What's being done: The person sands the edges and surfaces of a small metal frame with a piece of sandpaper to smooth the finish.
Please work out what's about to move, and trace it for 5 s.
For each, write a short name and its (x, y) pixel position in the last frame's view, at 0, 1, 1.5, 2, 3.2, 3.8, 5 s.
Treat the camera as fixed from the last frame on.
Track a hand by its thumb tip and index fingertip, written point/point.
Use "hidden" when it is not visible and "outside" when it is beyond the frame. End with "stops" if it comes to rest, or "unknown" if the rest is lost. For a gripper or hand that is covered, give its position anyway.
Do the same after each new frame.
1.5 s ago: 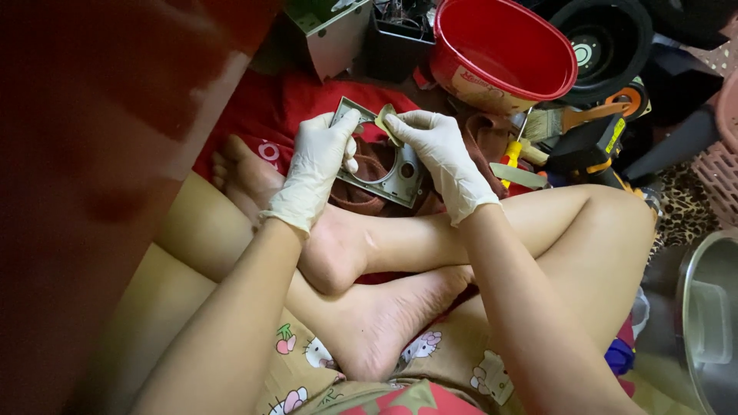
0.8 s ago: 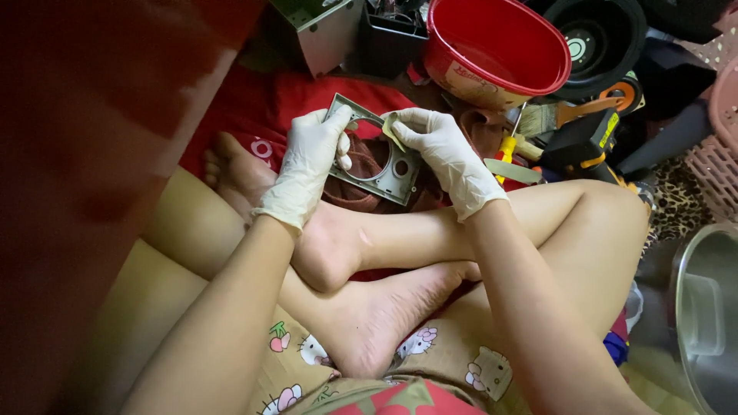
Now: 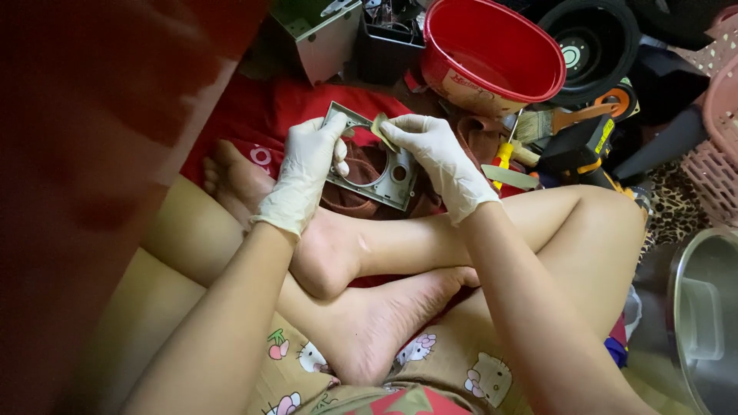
small piece of sandpaper: (383, 129) (357, 119) (373, 127) (362, 121) (390, 148) (375, 135) (389, 149)
right hand: (380, 130)/(383, 129) (363, 119)/(384, 138) (376, 129)/(386, 142) (367, 122)/(384, 143) (395, 141)/(395, 127) (383, 134)/(390, 135) (390, 142)/(389, 130)

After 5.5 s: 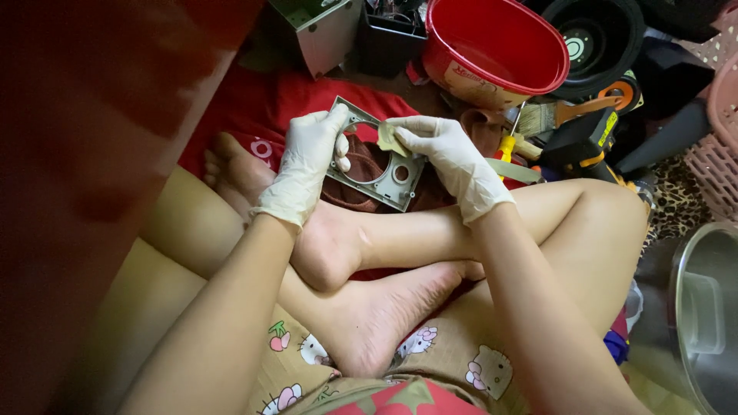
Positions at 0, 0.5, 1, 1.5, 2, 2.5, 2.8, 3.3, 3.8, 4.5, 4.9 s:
gray metal frame with round holes: (370, 153) (372, 152) (367, 133) (368, 136) (370, 134) (372, 132) (362, 121) stops
small piece of sandpaper: (390, 139) (400, 129) (437, 106) (435, 105) (450, 104) (434, 112) (424, 130) stops
left hand: (345, 103)/(352, 124) (343, 103)/(354, 121) (322, 89)/(341, 110) (323, 87)/(343, 112) (319, 84)/(344, 110) (317, 84)/(336, 115) (301, 84)/(332, 104) (299, 84)/(332, 102) (298, 82)/(331, 99) (291, 84)/(326, 98) (291, 83)/(329, 98)
right hand: (394, 133)/(392, 120) (410, 127)/(403, 110) (443, 103)/(442, 97) (430, 110)/(427, 103) (455, 99)/(450, 96) (430, 109)/(429, 101) (423, 119)/(420, 120) (421, 117)/(420, 126) stops

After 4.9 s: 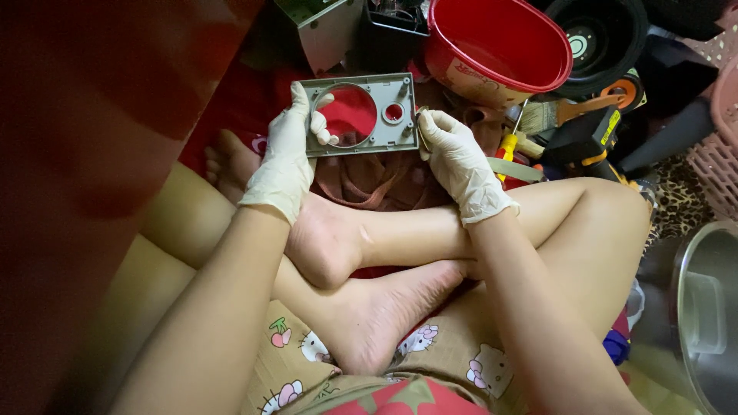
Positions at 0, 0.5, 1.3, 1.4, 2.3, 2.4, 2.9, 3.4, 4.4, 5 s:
gray metal frame with round holes: (357, 115) (361, 119) (362, 123) (361, 123) (355, 107) (354, 108) (365, 123) (358, 117) (373, 130) (361, 122)
small piece of sandpaper: (421, 128) (423, 121) (417, 126) (416, 126) (420, 124) (420, 124) (430, 115) (420, 120) (442, 111) (421, 116)
left hand: (288, 80)/(327, 94) (294, 79)/(332, 97) (314, 85)/(336, 102) (306, 82)/(334, 101) (296, 80)/(326, 92) (296, 80)/(326, 90) (314, 82)/(341, 100) (299, 82)/(330, 99) (322, 84)/(346, 108) (306, 81)/(336, 103)
right hand: (418, 110)/(418, 119) (415, 107)/(413, 114) (418, 114)/(408, 111) (415, 115)/(406, 109) (414, 124)/(405, 104) (417, 126)/(407, 106) (425, 118)/(415, 109) (414, 121)/(409, 109) (432, 110)/(419, 108) (416, 122)/(411, 109)

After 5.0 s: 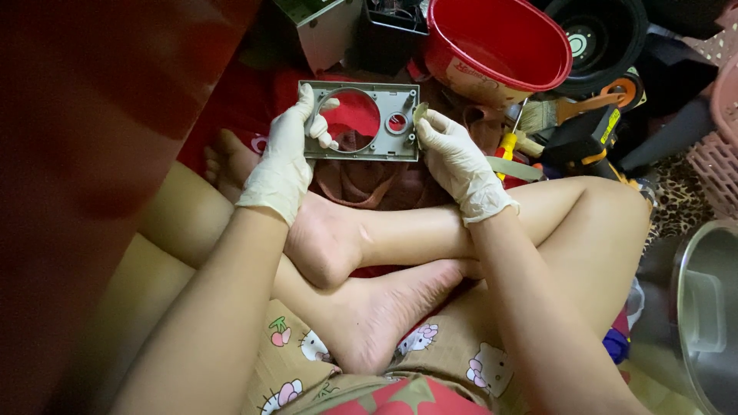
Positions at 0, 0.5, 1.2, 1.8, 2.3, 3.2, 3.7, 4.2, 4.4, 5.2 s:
gray metal frame with round holes: (360, 121) (362, 122) (369, 134) (363, 117) (366, 126) (364, 124) (356, 117) (364, 125) (367, 121) (368, 119)
small piece of sandpaper: (420, 114) (423, 116) (439, 102) (430, 106) (434, 103) (430, 104) (418, 115) (430, 101) stops
left hand: (305, 80)/(335, 102) (307, 80)/(336, 102) (325, 86)/(339, 113) (299, 78)/(334, 99) (314, 80)/(333, 109) (310, 79)/(329, 105) (291, 83)/(329, 101) (313, 83)/(341, 105) stops
right hand: (414, 120)/(410, 108) (417, 116)/(410, 112) (432, 102)/(425, 109) (420, 104)/(423, 122) (428, 101)/(425, 117) (424, 105)/(428, 124) (415, 125)/(420, 136) (426, 107)/(423, 122) (423, 98)/(416, 107) (424, 89)/(423, 103)

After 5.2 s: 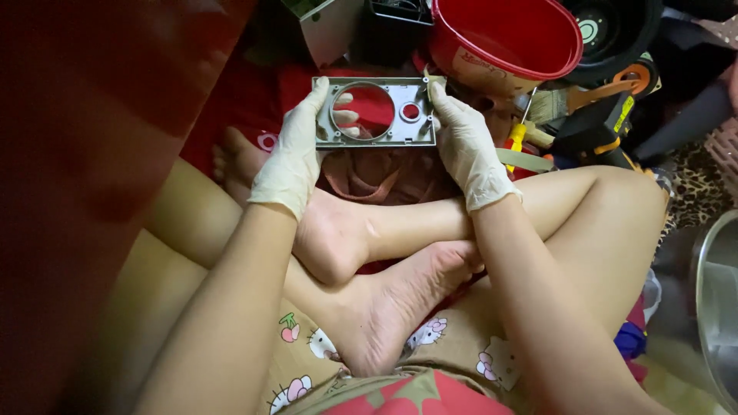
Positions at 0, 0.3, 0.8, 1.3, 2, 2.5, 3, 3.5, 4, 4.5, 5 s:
gray metal frame with round holes: (375, 112) (369, 113) (364, 120) (367, 127) (384, 115) (391, 117) stops
small piece of sandpaper: (436, 85) (454, 100) (386, 158) (385, 156) (404, 152) (397, 155) (399, 157) (406, 150) (406, 168) (405, 160) (402, 162)
left hand: (321, 77)/(342, 96) (313, 76)/(339, 94) (304, 79)/(329, 92) (305, 81)/(339, 102) (349, 91)/(374, 100) (348, 91)/(368, 104) (349, 89)/(365, 102) (345, 89)/(364, 101) (339, 89)/(360, 104) (351, 89)/(368, 105) (354, 89)/(371, 103)
right hand: (430, 79)/(430, 94) (457, 95)/(460, 99) (370, 168)/(381, 157) (366, 172)/(375, 140) (390, 160)/(386, 134) (393, 164)/(385, 142) (385, 162)/(384, 145) (394, 147)/(389, 128) (400, 173)/(415, 176) (397, 167)/(416, 176) (393, 167)/(412, 175)

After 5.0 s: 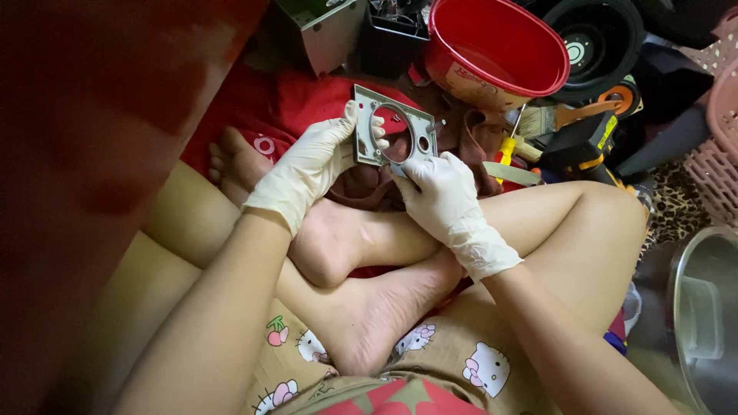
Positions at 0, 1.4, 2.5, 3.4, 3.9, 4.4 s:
gray metal frame with round holes: (394, 129) (389, 127) (389, 131) (379, 137) stops
small piece of sandpaper: (399, 171) (395, 172) (396, 170) (416, 153) (410, 162) (406, 165)
left hand: (355, 97)/(370, 111) (346, 94)/(364, 110) (339, 95)/(358, 111) (330, 103)/(349, 117) (337, 109)/(358, 125) (332, 108)/(356, 123)
right hand: (390, 175)/(409, 183) (387, 177)/(402, 180) (385, 176)/(404, 179) (403, 158)/(413, 152) (402, 164)/(410, 161) (398, 166)/(407, 162)

